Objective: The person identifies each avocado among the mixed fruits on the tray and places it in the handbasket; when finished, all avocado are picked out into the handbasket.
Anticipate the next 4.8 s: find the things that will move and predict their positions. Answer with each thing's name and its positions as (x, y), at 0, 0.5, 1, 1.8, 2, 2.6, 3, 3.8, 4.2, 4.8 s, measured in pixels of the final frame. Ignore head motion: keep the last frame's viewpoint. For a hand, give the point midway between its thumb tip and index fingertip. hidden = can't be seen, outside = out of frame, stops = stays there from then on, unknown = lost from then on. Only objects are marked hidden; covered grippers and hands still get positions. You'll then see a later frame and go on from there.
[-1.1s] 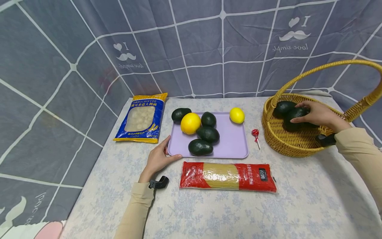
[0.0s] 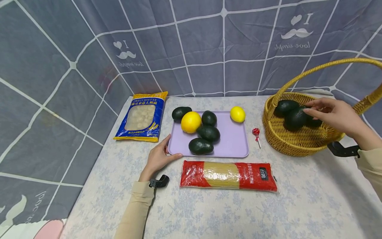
dark green avocado: (209, 133) (209, 133) (209, 133) (209, 133) (209, 133) (209, 133) (209, 134) (210, 135) (217, 137) (227, 140)
right hand: (304, 108) (297, 118) (262, 126) (216, 126) (212, 126) (209, 129) (206, 130) (207, 131) (214, 133) (224, 139)

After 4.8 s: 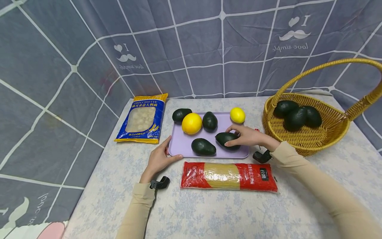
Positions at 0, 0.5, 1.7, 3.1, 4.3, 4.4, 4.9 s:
dark green avocado: (227, 141) (230, 142) (236, 128) (313, 107) (320, 120) (319, 121) (316, 125)
right hand: (224, 139) (227, 140) (232, 126) (315, 104) (319, 116) (318, 116) (315, 119)

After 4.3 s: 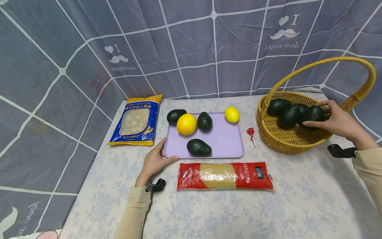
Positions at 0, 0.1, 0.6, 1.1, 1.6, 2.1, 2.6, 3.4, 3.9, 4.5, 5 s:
dark green avocado: (312, 118) (311, 118) (308, 123) stops
right hand: (311, 114) (310, 114) (307, 117) (306, 118) (307, 117) (308, 116) (312, 114) (303, 115) (275, 121) (231, 131) (207, 139)

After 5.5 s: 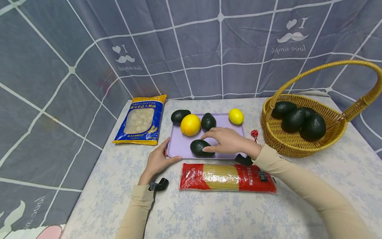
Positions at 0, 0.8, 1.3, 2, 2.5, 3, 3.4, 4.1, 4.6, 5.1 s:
dark green avocado: (202, 148) (202, 149) (206, 148) (213, 148) (218, 146) (220, 141) (222, 135) (232, 127) (241, 126) (259, 123)
right hand: (201, 145) (193, 149) (197, 150) (204, 148) (209, 146) (212, 141) (214, 133) (227, 121) (237, 119) (256, 117)

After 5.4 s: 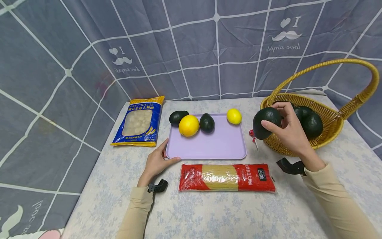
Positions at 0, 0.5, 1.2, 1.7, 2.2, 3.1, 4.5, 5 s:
dark green avocado: (266, 123) (287, 118) (301, 117) (304, 122) (303, 125) (301, 130) (301, 134) (299, 135)
right hand: (266, 116) (289, 111) (306, 112) (307, 116) (305, 121) (301, 123) stops

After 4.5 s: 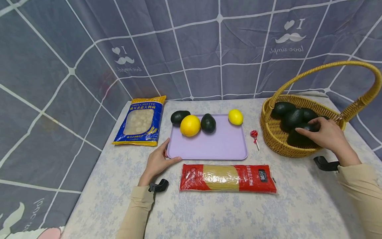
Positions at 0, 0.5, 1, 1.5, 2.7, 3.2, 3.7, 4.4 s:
right hand: (304, 127) (305, 127) (303, 128) (301, 127) (281, 119) (241, 120) (212, 117) (205, 121)

